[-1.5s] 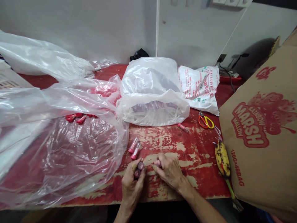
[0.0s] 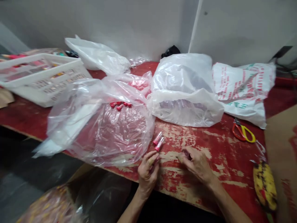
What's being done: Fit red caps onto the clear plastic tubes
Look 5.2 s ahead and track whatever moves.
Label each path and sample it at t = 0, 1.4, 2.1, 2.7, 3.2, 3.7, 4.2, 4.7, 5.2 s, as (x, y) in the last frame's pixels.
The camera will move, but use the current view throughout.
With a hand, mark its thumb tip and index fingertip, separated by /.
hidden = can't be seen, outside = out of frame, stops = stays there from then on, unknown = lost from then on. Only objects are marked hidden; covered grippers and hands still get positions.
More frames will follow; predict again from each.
bunch of red-capped clear tubes: (186, 154) (169, 160) (169, 157) (171, 161) (183, 161) (173, 169) (158, 174) (154, 171) (162, 178)
clear tube with red cap: (160, 144) (160, 144) (160, 144) (160, 144) (160, 144) (160, 144) (160, 144) (170, 162) hidden
clear tube with red cap: hidden hidden hidden (126, 152) (131, 156) stops
left hand: (157, 161)/(159, 156) (162, 169)/(160, 155) (133, 155)/(123, 150) (132, 148)/(110, 140) (150, 168)/(144, 160) (173, 176)/(171, 161) (162, 175)/(161, 171) (156, 174)/(156, 164) (168, 180)/(166, 170)
right hand: (181, 154)/(182, 155) (167, 157)/(161, 148) (170, 157)/(168, 150) (171, 163)/(170, 157) (182, 163)/(182, 155) (176, 171)/(176, 154) (166, 140)/(166, 137) (169, 163)/(167, 156) (166, 177)/(162, 171)

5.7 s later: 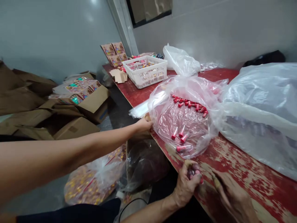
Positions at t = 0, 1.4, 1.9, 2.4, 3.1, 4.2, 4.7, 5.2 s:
bunch of red-capped clear tubes: (193, 173) (214, 181) (218, 188) (193, 171) (197, 180) (211, 184) (191, 172) (188, 173)
clear tube with red cap: (181, 149) (229, 189) hidden hidden hidden hidden hidden hidden
clear tube with red cap: (184, 138) (184, 138) (184, 138) (184, 138) (222, 165) hidden hidden hidden
clear tube with red cap: (181, 133) (181, 133) (181, 133) (181, 133) (181, 133) (181, 133) (182, 132) (198, 146)
left hand: (202, 175)/(199, 168) (214, 181)/(222, 174) (233, 205)/(227, 180) (201, 168)/(196, 165) (206, 178)/(202, 176) (215, 191)/(218, 178) (198, 173)/(195, 169) (200, 175)/(198, 170)
right hand: (216, 182)/(210, 171) (233, 192)/(230, 188) (224, 193)/(219, 186) (201, 144)/(198, 142) (217, 164)/(218, 161) (210, 188)/(205, 177) (187, 131)/(186, 132) (194, 144)/(193, 134)

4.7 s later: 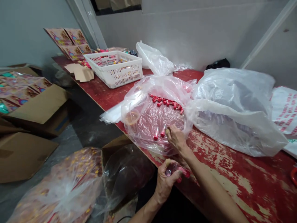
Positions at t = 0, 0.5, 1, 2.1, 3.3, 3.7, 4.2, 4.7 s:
bunch of red-capped clear tubes: (175, 171) (173, 172) (209, 179) (204, 175) (200, 186) (187, 180) (184, 180) (177, 174)
clear tube with red cap: (163, 132) (179, 143) hidden hidden hidden hidden hidden hidden
left hand: (182, 170)/(178, 167) (183, 171)/(182, 166) (201, 176)/(202, 176) (200, 172)/(201, 166) (212, 182)/(210, 171) (195, 181)/(194, 161) (192, 173)/(191, 167) (175, 162)/(176, 160)
right hand: (168, 131)/(168, 132) (175, 142)/(174, 133) (211, 183)/(210, 175) (204, 179)/(207, 169) (209, 171)/(198, 160) (195, 164)/(190, 155) (194, 163)/(189, 157) (183, 146)/(179, 143)

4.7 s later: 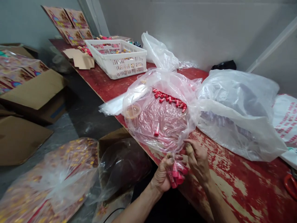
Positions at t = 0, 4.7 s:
left hand: (175, 160)/(176, 158) (170, 109)/(169, 107)

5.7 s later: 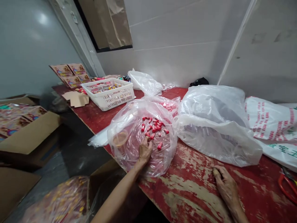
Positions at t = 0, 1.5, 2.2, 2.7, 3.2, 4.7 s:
left hand: (151, 141)/(152, 139) (163, 136)/(163, 136) (144, 125)/(143, 126) (137, 134)/(139, 134) (151, 137)/(150, 137) (186, 175)/(187, 172)
right hand: (215, 170)/(212, 168) (215, 171)/(214, 169) (216, 171)/(214, 169) (215, 170)/(214, 169) (215, 170)/(213, 168) (208, 150)/(210, 147)

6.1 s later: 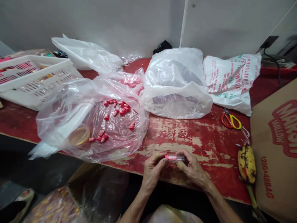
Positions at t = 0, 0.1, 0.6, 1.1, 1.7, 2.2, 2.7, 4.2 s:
red cap: (170, 157) (170, 158) (170, 160) (168, 159) (167, 158) (167, 160) (170, 164) (175, 159)
clear plastic tube: (180, 158) (174, 159) (174, 160) (172, 160) (176, 156) (176, 160) (174, 162) (182, 155)
left hand: (167, 159)/(167, 156) (167, 159)/(167, 156) (166, 162)/(167, 158) (165, 161)/(167, 158) (165, 161)/(165, 159) (165, 159)/(165, 160) (166, 160)/(167, 163) (160, 156)/(161, 154)
right hand: (176, 160)/(176, 159) (177, 159)/(179, 165) (177, 156)/(178, 163) (175, 158)/(174, 160) (175, 157)/(175, 157) (174, 160)/(175, 159) (175, 157)/(177, 162) (178, 155)/(178, 151)

